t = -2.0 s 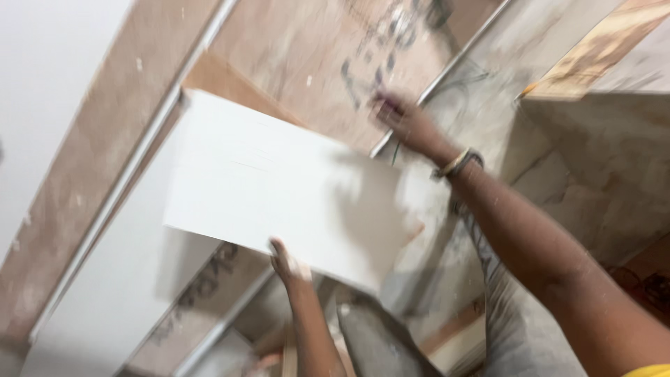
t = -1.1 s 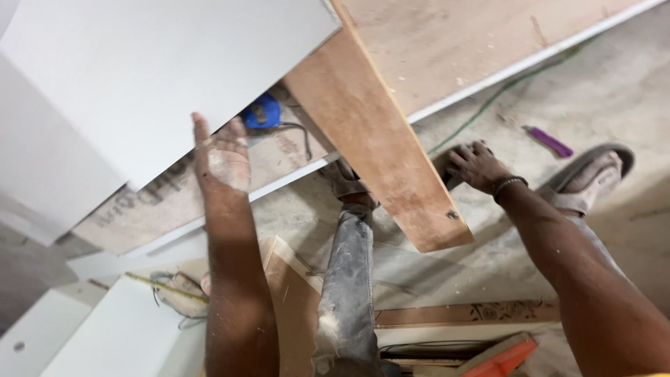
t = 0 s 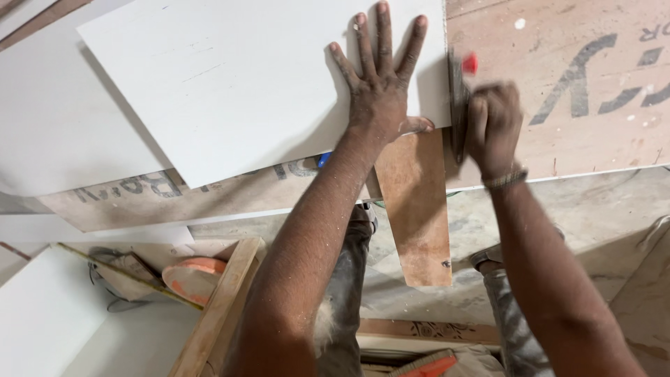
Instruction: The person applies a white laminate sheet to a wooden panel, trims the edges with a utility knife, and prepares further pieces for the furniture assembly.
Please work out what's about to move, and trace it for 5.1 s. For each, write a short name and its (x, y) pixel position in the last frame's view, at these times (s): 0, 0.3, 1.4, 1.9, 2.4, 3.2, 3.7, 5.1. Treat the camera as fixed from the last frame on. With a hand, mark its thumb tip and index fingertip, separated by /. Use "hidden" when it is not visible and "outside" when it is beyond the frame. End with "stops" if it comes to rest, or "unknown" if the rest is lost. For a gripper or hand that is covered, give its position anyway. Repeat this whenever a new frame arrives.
white laminate sheet: (262, 79) (264, 63) (250, 68) (261, 58) (271, 73) (171, 130) (271, 68) (264, 58)
small hand plane with red knobs: (460, 105) outside (459, 1) (468, 47) (466, 34) (527, 74) (533, 74) outside
left hand: (433, 124)/(412, 28) (441, 126)/(419, 24) (426, 121)/(421, 22) (419, 107)/(425, 13) (418, 90)/(427, 28) (134, 192)/(130, 184) outside (437, 118)/outside
right hand: (480, 93)/(474, 105) outside outside (488, 30)/(484, 39) (489, 11)/(500, 22) (521, 74)/(539, 76) (526, 83)/(540, 79) outside/(482, 1)

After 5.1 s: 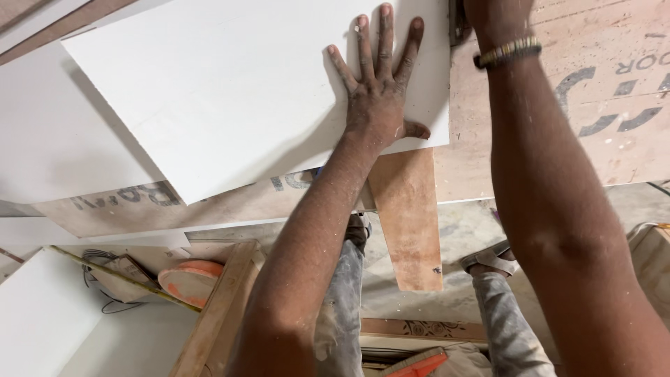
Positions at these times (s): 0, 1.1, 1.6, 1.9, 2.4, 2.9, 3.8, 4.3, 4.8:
white laminate sheet: (262, 84) (256, 84) (285, 120) (288, 106) (266, 92) (252, 85) (243, 97) (244, 100) (239, 115)
purple utility knife: (500, 218) (500, 218) (500, 218) (496, 213) (476, 92) (461, 94) (435, 98) (452, 176) (462, 115)
left hand: (428, 136)/(410, 28) (429, 138)/(409, 27) (413, 124)/(383, 86) (389, 119)/(358, 69) (438, 138)/(397, 21) (429, 137)/(409, 22) (410, 105)/(401, 33) (416, 131)/(398, 41) (417, 128)/(378, 63)
right hand: (472, 8)/(471, 21) (480, 81)/(477, 79) (536, 214)/(541, 210) (496, 214)/(507, 215) (472, 116)/(488, 84) outside (440, 118)/(442, 84) (455, 192)/(454, 166) (445, 126)/(447, 128)

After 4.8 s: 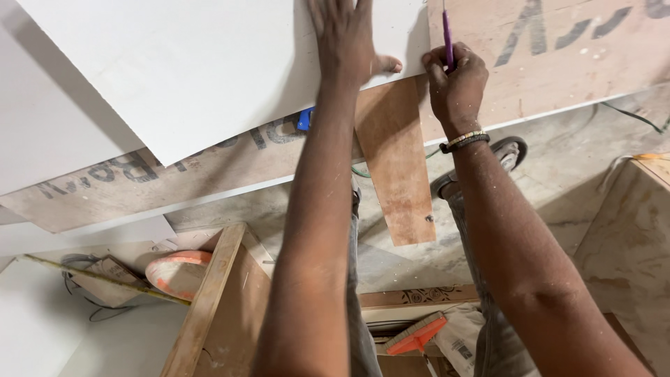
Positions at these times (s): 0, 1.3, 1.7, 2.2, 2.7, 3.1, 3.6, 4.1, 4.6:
white laminate sheet: (215, 52) hidden hidden hidden hidden hidden hidden hidden outside
purple utility knife: (448, 42) outside outside outside outside outside outside outside outside
right hand: (432, 55)/(435, 58) outside outside outside outside outside outside outside outside

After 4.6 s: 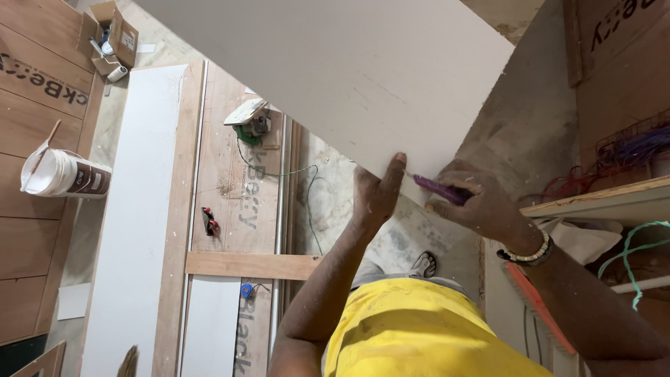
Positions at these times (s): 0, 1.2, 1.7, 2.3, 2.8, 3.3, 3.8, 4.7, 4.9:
white laminate sheet: (345, 58) outside (405, 7) (421, 29) (421, 27) (423, 20) (426, 12) stops
purple utility knife: (440, 188) (420, 106) (428, 124) (428, 113) (410, 124) (413, 112) (414, 109) (413, 101) (425, 101)
left hand: (399, 155)/(402, 172) (402, 96)/(404, 91) (412, 92)/(417, 103) (414, 107)/(420, 125) (403, 87)/(415, 98) (403, 82)/(415, 98) (404, 78)/(413, 96) (411, 82)/(414, 104) (414, 83)/(419, 103)
right hand: (426, 208)/(432, 189) (417, 122)/(424, 116) (432, 131)/(426, 112) (434, 120)/(429, 107) (418, 129)/(420, 112) (420, 123)/(424, 106) (420, 124)/(428, 105) (421, 109)/(430, 95) (427, 115)/(430, 105)

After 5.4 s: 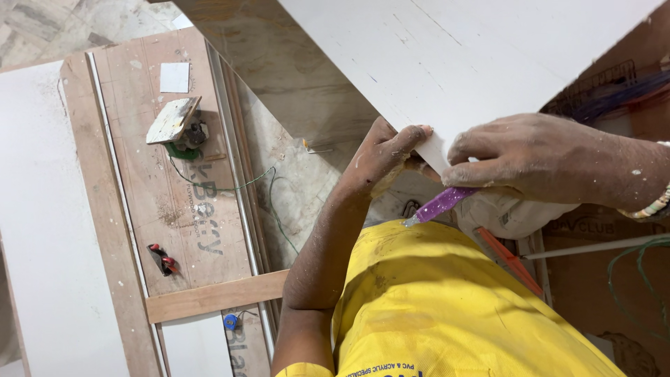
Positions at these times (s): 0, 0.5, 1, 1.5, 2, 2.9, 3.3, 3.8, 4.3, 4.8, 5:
purple utility knife: (445, 202) (440, 196) (437, 196) (445, 182) (426, 191) (442, 188) (463, 156) (443, 185) (450, 146) (436, 179) (428, 167)
left hand: (425, 124)/(434, 126) (420, 130)/(433, 131) (419, 131)/(431, 138) (424, 137)/(432, 143) (425, 133)/(435, 140) (427, 135)/(435, 140) (425, 138)/(420, 155) (425, 133)/(433, 135) (425, 134)/(430, 146) (425, 134)/(430, 141) (425, 131)/(425, 149)
right hand: (478, 185)/(442, 176) (470, 185)/(425, 175) (466, 189)/(446, 177) (462, 192)/(456, 176) (448, 202)/(451, 179) (454, 196)/(458, 175) (455, 175)/(461, 159) (455, 193)/(452, 171) (452, 163)/(471, 157) (452, 189)/(458, 166) (446, 170)/(458, 157)

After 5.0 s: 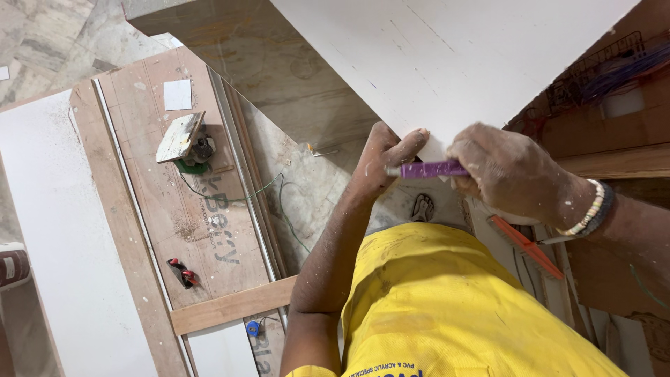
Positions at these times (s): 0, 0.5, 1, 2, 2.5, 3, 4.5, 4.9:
white laminate sheet: (450, 42) (445, 44) (441, 40) (382, 19) (394, 25) (409, 44) (393, 39) (407, 39)
purple utility knife: (432, 170) (485, 156) (463, 163) (477, 146) (484, 137) (448, 124) (642, 28) (436, 133)
left hand: (427, 133)/(428, 150) (424, 137)/(430, 148) (446, 136)/(441, 138) (420, 144)/(415, 143) (400, 142)/(392, 148) (395, 137)/(398, 128) (395, 134)/(406, 124) (398, 141)/(410, 139)
right hand: (451, 171)/(461, 157) (475, 170)/(482, 157) (459, 172)/(478, 158) outside/(664, 68) (473, 140)/(491, 135) (443, 142)/(452, 150) (565, 66)/(558, 84) (431, 145)/(448, 132)

